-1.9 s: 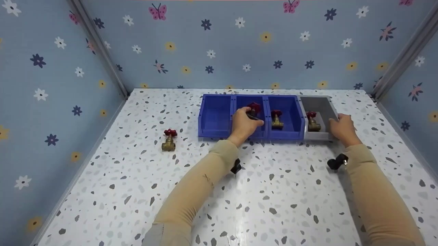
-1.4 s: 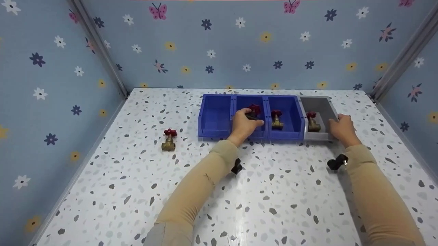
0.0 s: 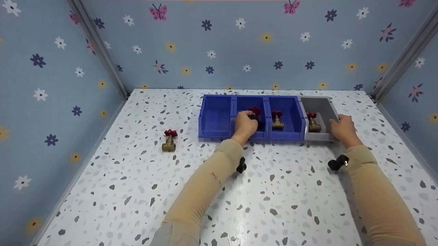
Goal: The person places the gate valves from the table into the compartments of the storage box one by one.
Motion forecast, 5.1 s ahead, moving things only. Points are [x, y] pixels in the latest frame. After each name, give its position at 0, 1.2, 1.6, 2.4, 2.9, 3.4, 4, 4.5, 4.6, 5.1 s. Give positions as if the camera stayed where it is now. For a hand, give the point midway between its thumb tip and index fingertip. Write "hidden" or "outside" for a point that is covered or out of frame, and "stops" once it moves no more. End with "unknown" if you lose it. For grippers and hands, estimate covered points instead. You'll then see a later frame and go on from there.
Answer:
black gate valve with red handwheel: [255, 116] [254, 119] [252, 119] [250, 121] stops
left hand: [248, 113] [247, 116] [247, 112] [250, 113] [245, 111] [237, 109] [227, 107] [217, 106] [215, 106] [204, 105]

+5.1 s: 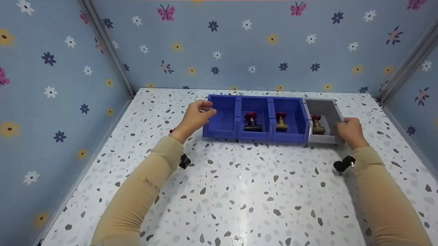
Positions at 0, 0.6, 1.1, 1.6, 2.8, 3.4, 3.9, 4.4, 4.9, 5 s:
brass gate valve with red handwheel: [172, 132] [172, 132] [172, 132] [172, 132] [172, 132] [176, 140] stops
left hand: [209, 104] [197, 105] [188, 109] [182, 112] [170, 126] [170, 134] [172, 138] stops

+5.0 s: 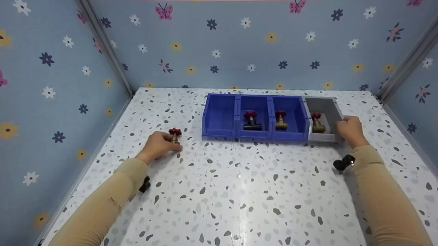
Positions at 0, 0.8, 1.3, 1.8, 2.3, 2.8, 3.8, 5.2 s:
brass gate valve with red handwheel: [174, 139] [174, 132] [174, 123] [174, 116] [176, 111] [179, 108] [186, 103] [200, 98]
left hand: [172, 138] [173, 134] [174, 126] [174, 119] [176, 114] [179, 110] [186, 104] [200, 99]

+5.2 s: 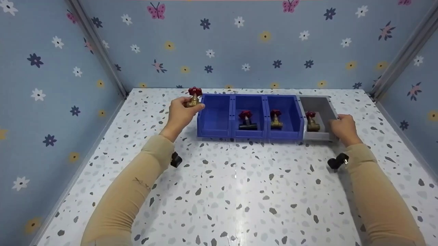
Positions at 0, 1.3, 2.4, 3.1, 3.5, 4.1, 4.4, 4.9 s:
brass gate valve with red handwheel: [194, 98] [209, 99] [216, 102] [217, 106] [218, 107] [220, 111] [220, 114] [220, 117]
left hand: [194, 99] [211, 100] [215, 103] [216, 106] [217, 108] [219, 114] [217, 116] [214, 117]

